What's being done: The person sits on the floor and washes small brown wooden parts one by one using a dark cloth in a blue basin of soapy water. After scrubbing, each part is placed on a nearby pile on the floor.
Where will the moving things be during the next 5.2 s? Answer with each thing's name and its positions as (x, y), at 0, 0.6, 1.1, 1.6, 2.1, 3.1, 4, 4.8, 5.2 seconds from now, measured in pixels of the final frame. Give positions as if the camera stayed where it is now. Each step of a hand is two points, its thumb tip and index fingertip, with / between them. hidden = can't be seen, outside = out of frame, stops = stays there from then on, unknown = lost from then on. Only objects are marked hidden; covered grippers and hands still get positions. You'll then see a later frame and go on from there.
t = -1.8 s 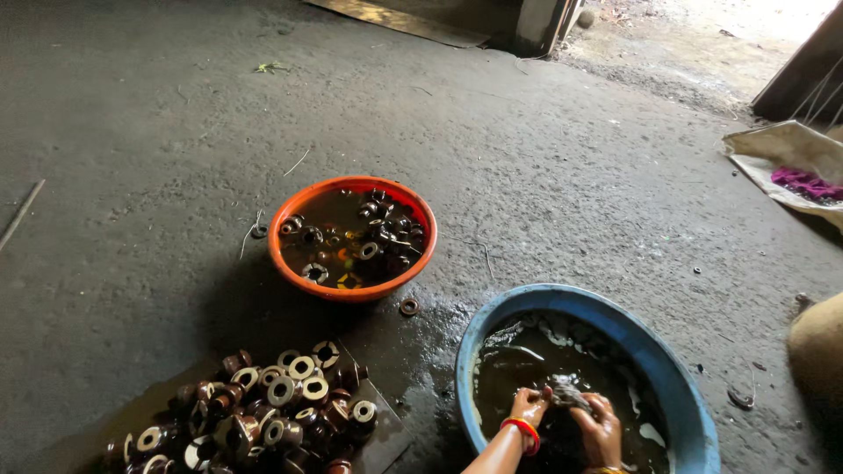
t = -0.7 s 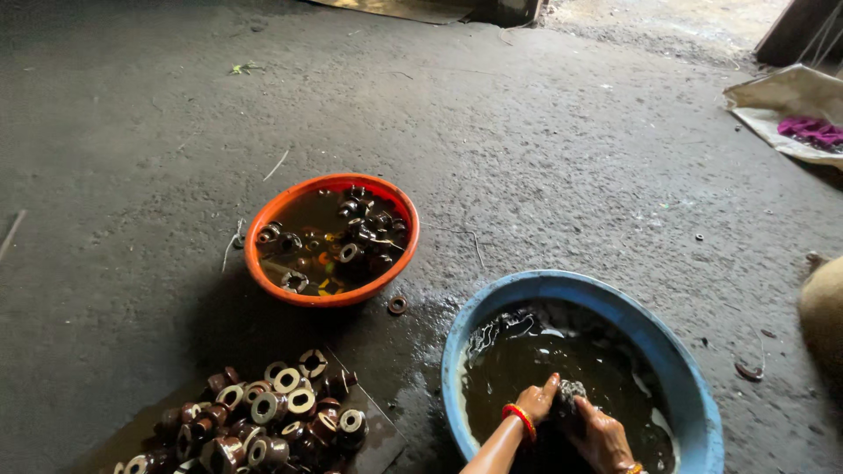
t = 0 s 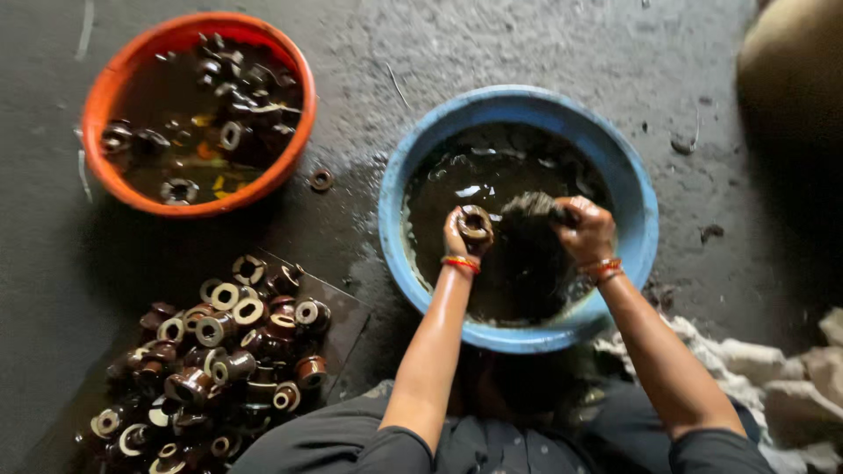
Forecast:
dark scrubbing cloth: (532, 215) (512, 227) (497, 236) (498, 224) (506, 200) (487, 220) (523, 222) stops
brown ring-shaped part: (474, 225) (477, 234) (484, 242) (482, 239) (473, 232) hidden (475, 221) (480, 216) (482, 214)
left hand: (456, 200)/(478, 206) (458, 209)/(472, 214) (475, 204)/(491, 218) (476, 205)/(495, 211) (453, 204)/(467, 205) (474, 206)/(488, 201) (453, 207)/(473, 203) (477, 205)/(493, 198) (462, 201)/(477, 190)
right hand: (550, 217)/(552, 204) (506, 219)/(504, 203) (491, 265)/(488, 251) (494, 252)/(490, 238) (494, 221)/(496, 198) (477, 204)/(489, 204) (516, 212)/(516, 192) (476, 203)/(487, 198) (519, 199)/(518, 196)

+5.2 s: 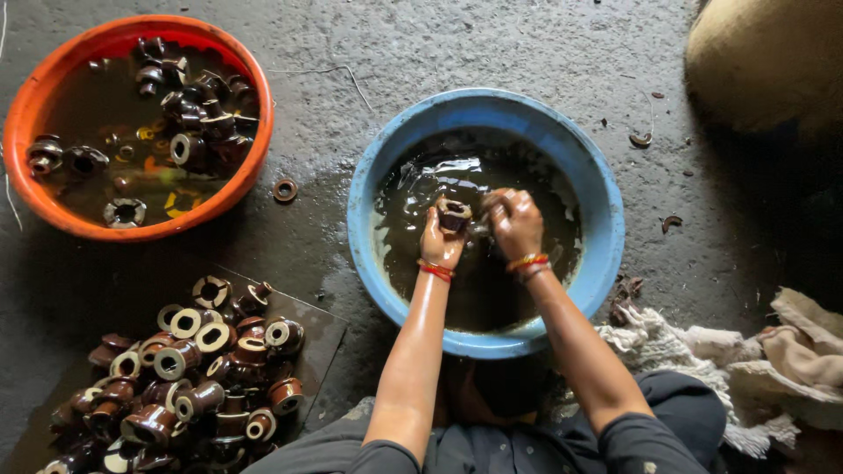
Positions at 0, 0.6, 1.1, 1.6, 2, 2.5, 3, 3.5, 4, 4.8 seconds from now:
dark scrubbing cloth: (489, 221) (489, 208) (471, 206) (482, 197) (503, 194) (517, 201) (472, 222) (494, 209) (502, 223) (510, 215)
brown ring-shaped part: (453, 216) (453, 224) (461, 225) (472, 214) (480, 212) (470, 220) (460, 218) (481, 189) (355, 256) (38, 426)
left hand: (432, 204)/(447, 192) (435, 206)/(451, 204) (471, 219)/(479, 207) (476, 220)/(484, 206) (467, 215)/(479, 199) (470, 217)/(470, 207) (455, 192)/(470, 200) (497, 175)/(492, 185) (498, 189)/(489, 161) (44, 391)/(9, 409)
right hand: (488, 200)/(487, 197) (487, 212)/(487, 189) (473, 224)/(466, 205) (485, 189)/(487, 181) (517, 166)/(517, 177) (509, 192)/(517, 177) (459, 232)/(468, 219) (482, 215)/(487, 195) (489, 217)/(490, 207) (503, 225)/(502, 215)

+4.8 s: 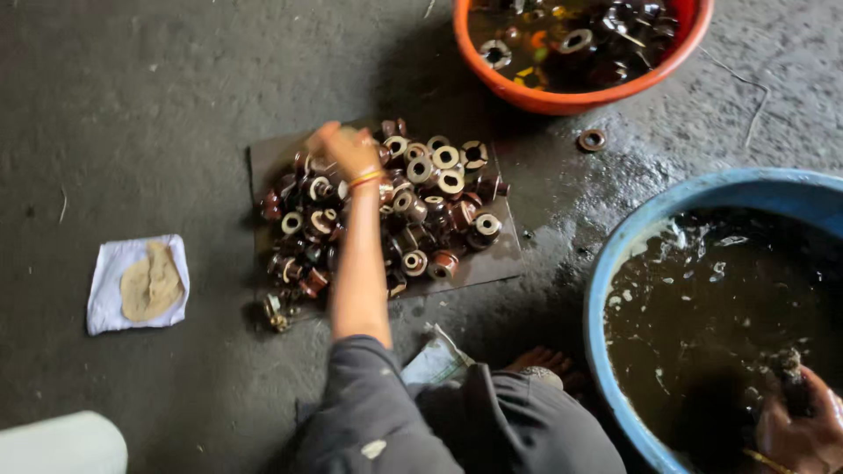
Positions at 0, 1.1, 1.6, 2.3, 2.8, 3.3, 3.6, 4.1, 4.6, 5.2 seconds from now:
dark scrubbing cloth: (792, 382) (802, 402) (766, 374) (729, 364) (771, 399) (755, 393) (776, 401) (741, 392) (737, 400) (715, 399)
small round metal fitting: hidden hidden hidden hidden hidden hidden (708, 339) (725, 324) (786, 384) (765, 375)
brown part with chipped cream rim: hidden hidden hidden hidden hidden hidden (715, 362) (711, 351) (709, 349) (709, 315)
left hand: (362, 120)/(343, 112) (704, 325)/(719, 303) (680, 330)/(731, 316) (748, 338)/(757, 338) (676, 357)/(686, 346) (654, 383)/(685, 376) (705, 362)/(720, 352) (731, 349)/(738, 349) (720, 353)/(745, 352) (709, 301)/(736, 326)
right hand: (766, 379)/(780, 371) (796, 390)/(825, 390) (757, 375)/(781, 372) (723, 359)/(742, 339) (763, 400)/(789, 392) (749, 392)/(771, 386) (778, 391)/(801, 388) (765, 382)/(782, 356) (828, 389)/(790, 378) (804, 380)/(783, 365)

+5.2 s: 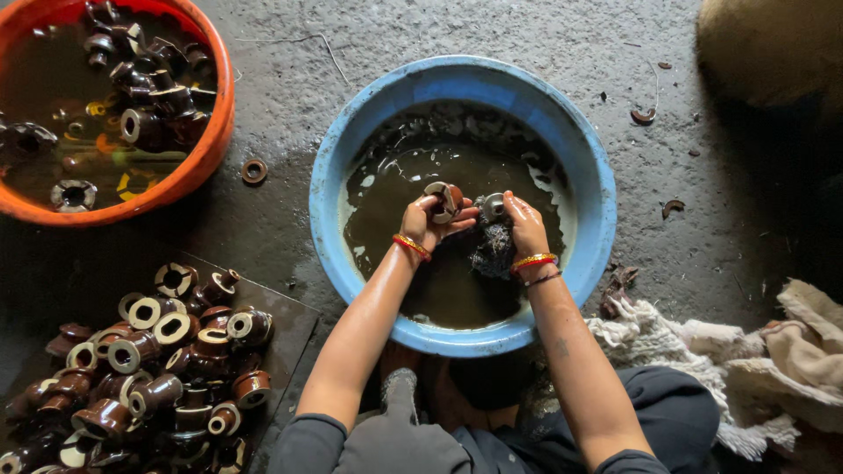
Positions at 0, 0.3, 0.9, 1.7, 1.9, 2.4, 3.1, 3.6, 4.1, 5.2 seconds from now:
dark scrubbing cloth: (493, 248) (490, 243) (486, 236) hidden hidden hidden (471, 240) (486, 214) (495, 186) (530, 212)
small round metal fitting: (494, 207) (486, 201) (481, 198) outside outside hidden hidden hidden hidden hidden
brown part with chipped cream rim: (443, 201) (445, 209) hidden hidden hidden (289, 244) (470, 214) (463, 197) hidden (503, 158)
left hand: (433, 194)/(460, 192) (445, 206)/(456, 191) (479, 205)/(476, 199) outside outside (271, 225)/(282, 221) (464, 180)/(483, 203) (461, 175)/(474, 168) (464, 196)/(453, 209) (456, 142)/(492, 136)
right hand: (508, 190)/(495, 192) (503, 191)/(491, 191) (490, 194)/(486, 196) unknown

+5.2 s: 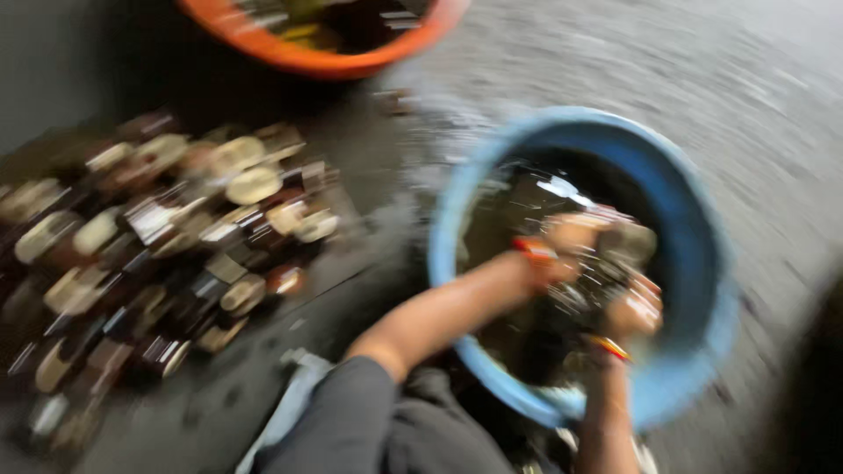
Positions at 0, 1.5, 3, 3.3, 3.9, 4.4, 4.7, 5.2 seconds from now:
dark scrubbing cloth: (599, 300) (598, 307) (589, 291) (572, 289) (575, 256) (564, 291) (583, 294) (574, 261)
brown spool-shaped part: hidden hidden hidden hidden hidden (581, 267) (585, 261) (528, 255)
left hand: (595, 203)/(628, 221) (511, 169)/(501, 168) (469, 292)/(506, 277) (479, 311)/(492, 306) (561, 239)/(564, 250) (584, 248)/(584, 251) (586, 278)/(588, 240) (542, 217)/(540, 234)
right hand: (645, 276)/(634, 267) (646, 279)/(639, 278) (584, 281)/(598, 284) (560, 291)/(588, 277) (563, 273)/(572, 257) (618, 259)/(590, 260) (639, 258)/(622, 255) (566, 272)/(572, 250)

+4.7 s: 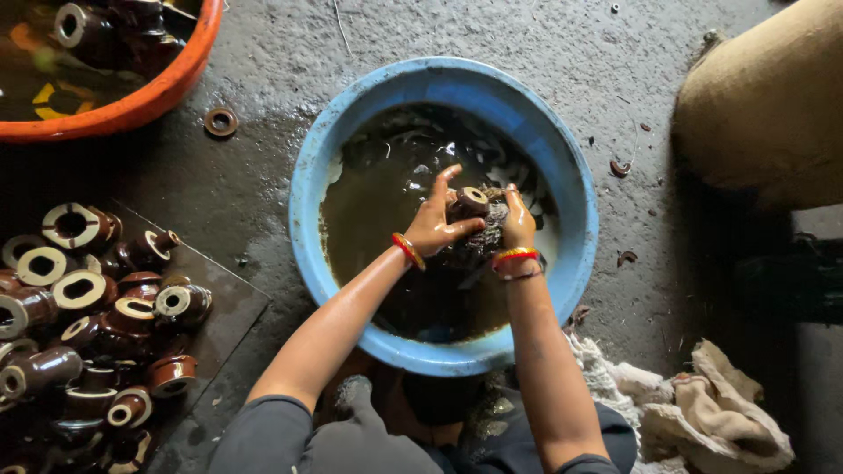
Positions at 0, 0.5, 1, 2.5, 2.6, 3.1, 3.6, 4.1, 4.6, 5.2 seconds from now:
dark scrubbing cloth: (483, 232) (465, 205) (433, 210) (491, 245) (487, 240) (488, 252) (489, 251) (493, 255) (495, 251) (481, 228)
brown spool-shaped part: (469, 203) (424, 217) (431, 200) (169, 140) (142, 153) (31, 207) (44, 219) (49, 225) stops
brown part with narrow neck: hidden hidden hidden hidden hidden hidden hidden hidden (470, 230) (442, 224)
left hand: (475, 219)/(463, 182) (420, 177)/(428, 192) (428, 178)/(440, 190) (267, 120)/(248, 109) (133, 134)/(111, 137) (78, 200)/(17, 195) (89, 212)/(13, 180) (436, 189)/(432, 180) (444, 257)/(452, 244) (436, 243)/(447, 218)
right hand: (514, 179)/(501, 181) (464, 218)/(459, 195) (422, 215)/(421, 203) (511, 208)/(508, 200) (508, 210)/(507, 204) (508, 218)/(504, 213) (503, 217)/(502, 216) (512, 217)/(515, 214) (511, 219)/(518, 217) (481, 228)/(489, 205)

